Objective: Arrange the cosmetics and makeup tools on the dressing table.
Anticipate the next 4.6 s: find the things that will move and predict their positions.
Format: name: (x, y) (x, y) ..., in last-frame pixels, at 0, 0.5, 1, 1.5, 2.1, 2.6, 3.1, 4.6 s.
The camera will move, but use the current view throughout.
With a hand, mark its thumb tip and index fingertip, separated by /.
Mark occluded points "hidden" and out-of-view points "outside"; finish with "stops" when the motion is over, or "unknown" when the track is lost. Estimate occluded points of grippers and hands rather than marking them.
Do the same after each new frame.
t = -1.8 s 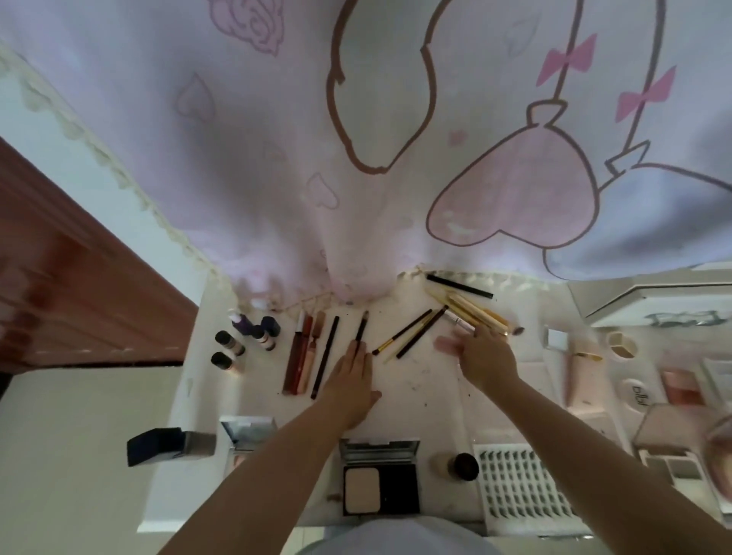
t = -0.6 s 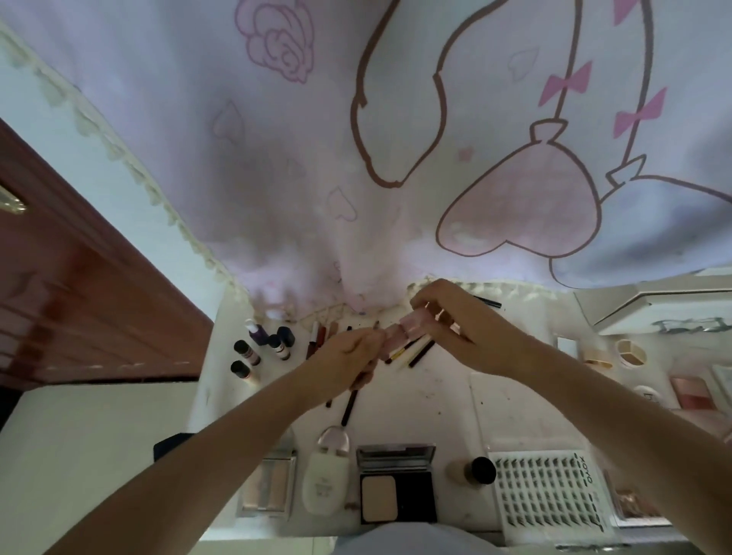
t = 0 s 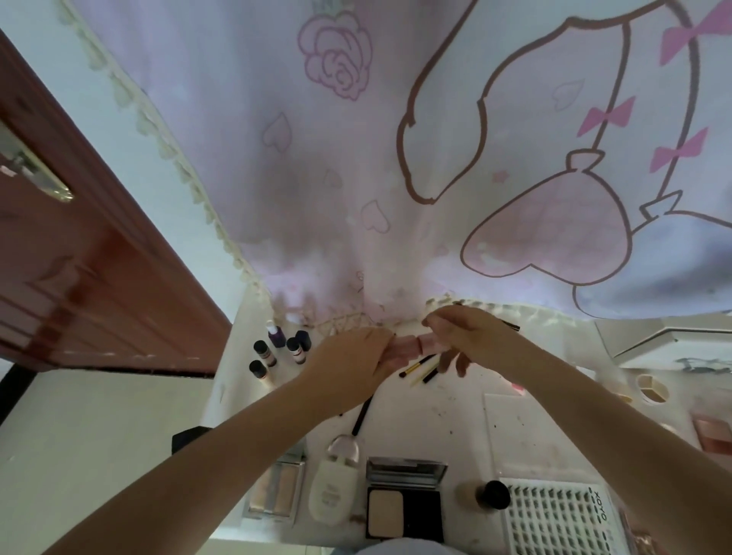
pink liquid blush bottle: (412, 347) (403, 341) (394, 343) (387, 349) (369, 385) (292, 357) (293, 360) hidden
slim pale pink makeup tube: (518, 387) (518, 387) (518, 387) (310, 338) (416, 360) (504, 377) hidden hidden
left hand: (408, 346)/(389, 343) (403, 345)/(374, 353) (385, 344)/(363, 353) (378, 349)/(361, 363) (371, 392)/(344, 408) (296, 357)/(293, 375) (294, 365)/(285, 369) (357, 343)/(364, 346)
right hand: (416, 323)/(415, 337) (414, 314)/(411, 341) (401, 317)/(412, 359) (401, 336)/(397, 344) (385, 380)/(364, 372) (418, 355)/(408, 347) (487, 371)/(485, 361) (492, 325)/(493, 325)

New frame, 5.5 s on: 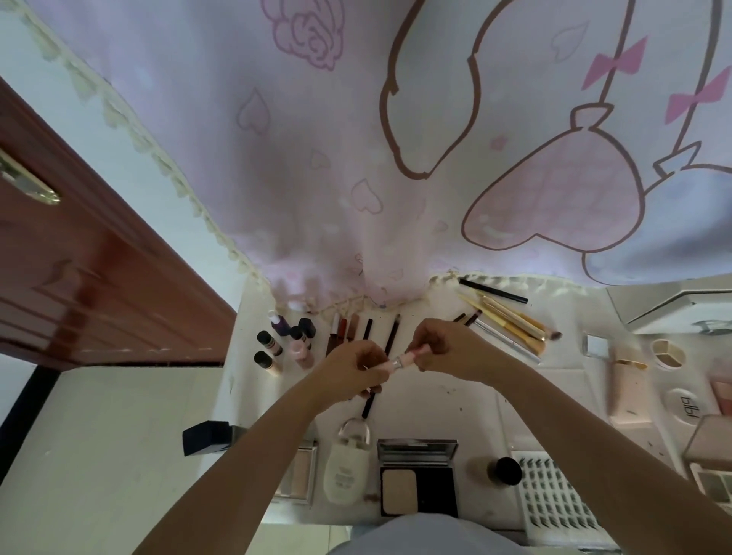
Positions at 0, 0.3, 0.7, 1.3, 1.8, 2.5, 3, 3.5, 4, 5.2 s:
slim pale pink makeup tube: (399, 363) (368, 359) (285, 368) hidden hidden hidden (274, 382) stops
silver mascara tube: (508, 341) (508, 341) (508, 341) (508, 341) (508, 341) (508, 341) (501, 328) (480, 316) (521, 332) (455, 391)
left hand: (389, 369)/(392, 364) (364, 366)/(358, 375) (274, 364)/(268, 365) (262, 384)/(264, 365) (266, 388)/(267, 379) (305, 349)/(302, 341) (418, 360)/(407, 327) (446, 348)/(431, 311) (463, 347)/(453, 365) (418, 371)/(402, 381)
right hand: (415, 360)/(412, 350) (376, 353)/(364, 347) (369, 373)/(363, 342) (377, 395)/(372, 351) (386, 391)/(375, 351) (426, 356)/(420, 336) (510, 347)/(515, 335) (494, 337)/(494, 348) (487, 319)/(473, 319) (436, 353)/(445, 373)

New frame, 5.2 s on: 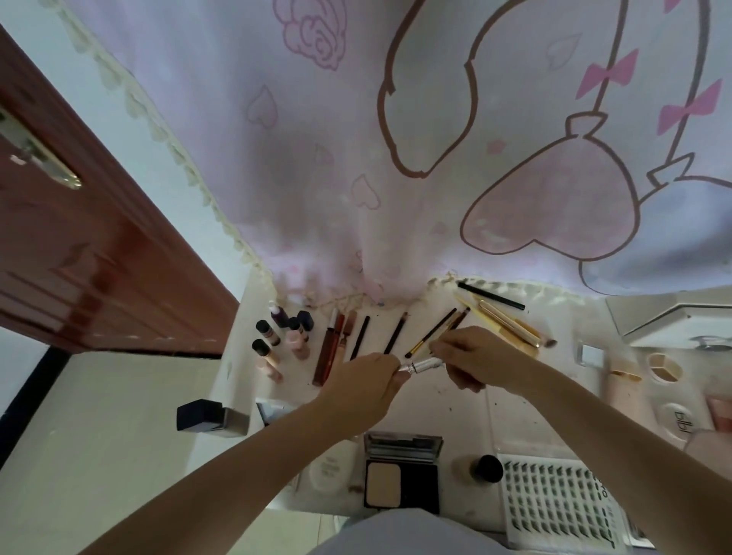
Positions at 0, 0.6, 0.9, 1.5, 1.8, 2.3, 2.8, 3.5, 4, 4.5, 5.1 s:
silver mascara tube: (421, 366) (396, 354) (377, 359) (292, 339) (295, 346) (332, 340) (381, 328) (373, 324) stops
long black eyebrow pencil: (396, 333) (396, 333) (396, 333) (396, 333) (396, 333) (396, 333) (396, 333) (400, 330) (397, 329) (388, 351) (381, 343)
left hand: (405, 365)/(391, 374) (384, 359)/(369, 383) (374, 366)/(362, 388) (311, 349)/(318, 349) (305, 354)/(305, 350) (328, 350)/(319, 352) (382, 351)/(368, 352) (380, 358)/(376, 357) (373, 340)/(366, 344) (359, 355)/(358, 361) (354, 354)/(352, 361)
right hand: (424, 348)/(431, 367) (423, 342)/(414, 339) (398, 348)/(388, 346) (401, 342)/(393, 346) (425, 346)/(418, 353) (431, 346)/(423, 352) (438, 353)/(430, 359) (417, 312)/(406, 307) (436, 322)/(423, 317) (439, 334)/(431, 333) (415, 320)/(405, 317)

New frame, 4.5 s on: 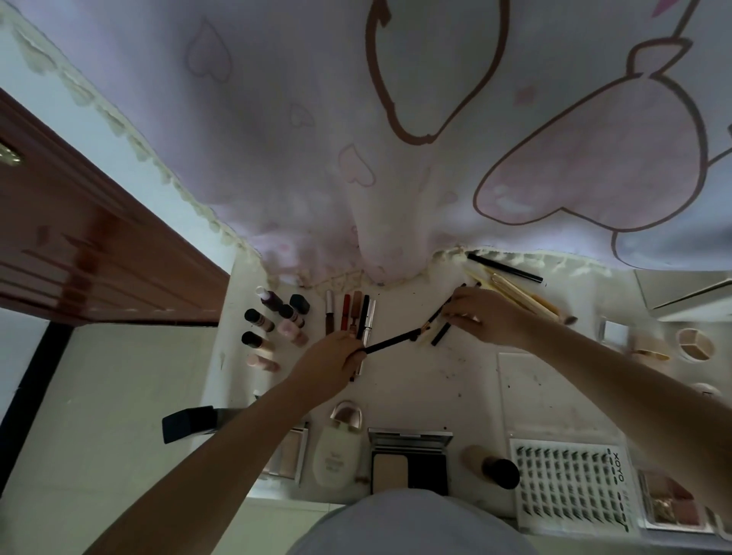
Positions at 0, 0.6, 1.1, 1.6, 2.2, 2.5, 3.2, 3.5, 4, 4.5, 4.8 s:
long black eyebrow pencil: (391, 341) (382, 328) (382, 329) (387, 320) (374, 367) stops
short black makeup pencil: (440, 334) (440, 334) (440, 334) (440, 334) (448, 328) (457, 343) (448, 330) (436, 341) (442, 335) (443, 316) (437, 319)
left hand: (360, 344)/(360, 348) (354, 343)/(352, 348) (357, 342)/(356, 347) (382, 338)/(373, 337) (421, 340)/(408, 316) (428, 339)/(413, 335) (403, 323)/(400, 315) (402, 326)/(404, 319) (409, 326)/(412, 326) (413, 306)/(411, 310) (417, 312)/(415, 318)
right hand: (448, 317)/(439, 316) (421, 301)/(410, 297) (412, 306)/(401, 306) (476, 301)/(464, 293) (485, 347)/(472, 331) (454, 334)/(451, 326) (466, 314)/(460, 308) (453, 325)/(446, 318) (452, 334)/(451, 334) (462, 327)/(464, 337) (450, 334)/(451, 346)

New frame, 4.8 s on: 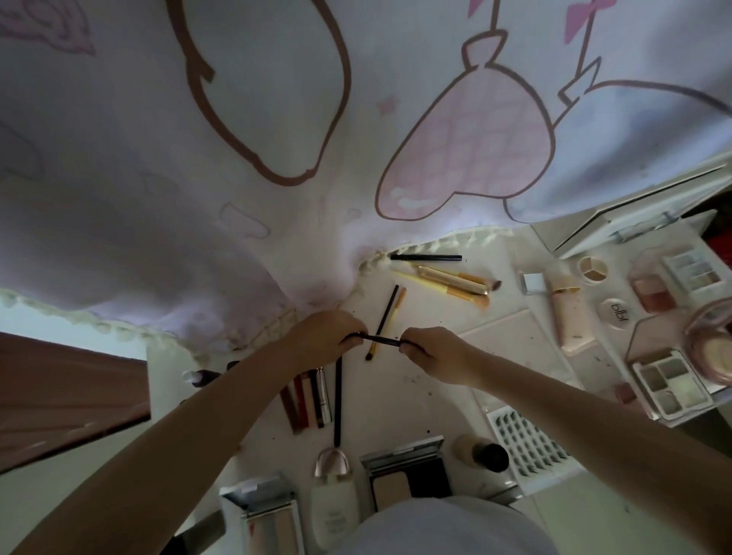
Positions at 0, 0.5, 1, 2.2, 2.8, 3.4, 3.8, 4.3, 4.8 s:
short black makeup pencil: (382, 340) (359, 370) (345, 369) (335, 332) stops
thin black brush with gold ferrule: (383, 320) (383, 320) (390, 327) (399, 350) (365, 361) (397, 414) stops
thin pale yellow brush: (391, 315) (391, 315) hidden (412, 300) (383, 323) (425, 404) stops
gold mascara tube: (452, 280) (452, 280) (452, 280) (452, 280) (452, 280) (438, 277) (454, 313) (454, 331) (475, 299)
left hand: (362, 332)/(363, 337) (305, 354)/(331, 351) (315, 358)/(333, 357) (342, 405)/(359, 377) (345, 355)/(350, 347) (376, 360)/(381, 341) (439, 326)/(425, 321) (431, 336)/(420, 364) (462, 300)/(419, 307)
right hand: (400, 342)/(405, 351) (391, 311)/(386, 300) (398, 325)/(385, 315) (428, 328)/(415, 324) (389, 341)/(377, 337) (457, 281)/(458, 271) (460, 281)/(477, 305) (476, 293)/(471, 320) (488, 269)/(509, 294)

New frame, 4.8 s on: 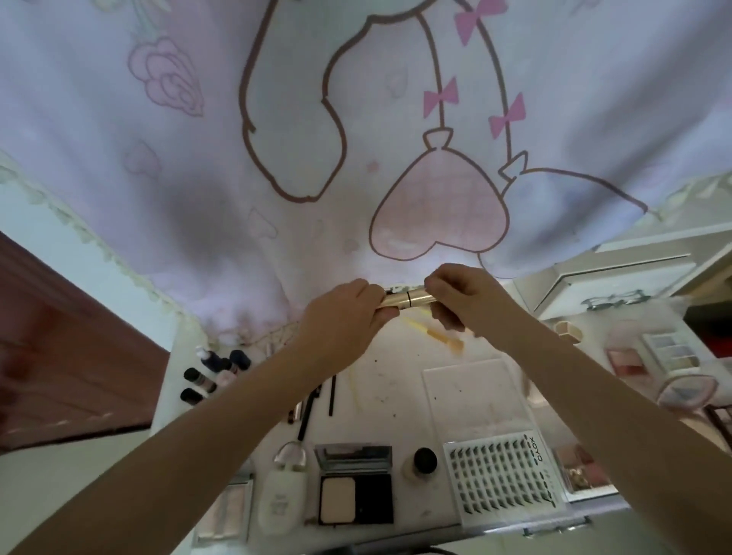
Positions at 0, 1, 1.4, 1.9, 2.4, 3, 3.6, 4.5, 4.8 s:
gold mascara tube: (407, 299) (443, 218) (439, 234) (419, 264) (380, 310) (350, 350) (350, 362) stops
yellow brush with tan bristles: (436, 335) (436, 335) (436, 335) (436, 335) (436, 335) (436, 335) (392, 332) (366, 360) (366, 360)
yellow brush with dark bristles: (448, 321) (448, 321) (448, 321) (448, 321) (444, 318) (439, 312) (423, 318) (377, 334) (377, 334)
black eyeliner pen: (415, 299) (415, 299) (415, 299) (415, 299) (415, 299) (415, 299) (415, 299) (408, 307) (412, 324)
left hand: (399, 298)/(372, 305) (420, 223)/(405, 219) (417, 239)/(397, 242) (398, 266)/(380, 268) (378, 327)/(363, 343) (360, 364)/(343, 371) (338, 341)/(329, 346) (350, 353)/(342, 341) (389, 327)/(379, 314)
right hand: (424, 282)/(433, 299) (463, 202)/(454, 216) (457, 216)/(458, 241) (443, 266)/(434, 255) (417, 307)/(408, 288) (450, 325)/(452, 317) (422, 334)/(409, 331) (432, 309)/(428, 305) (425, 320)/(420, 324)

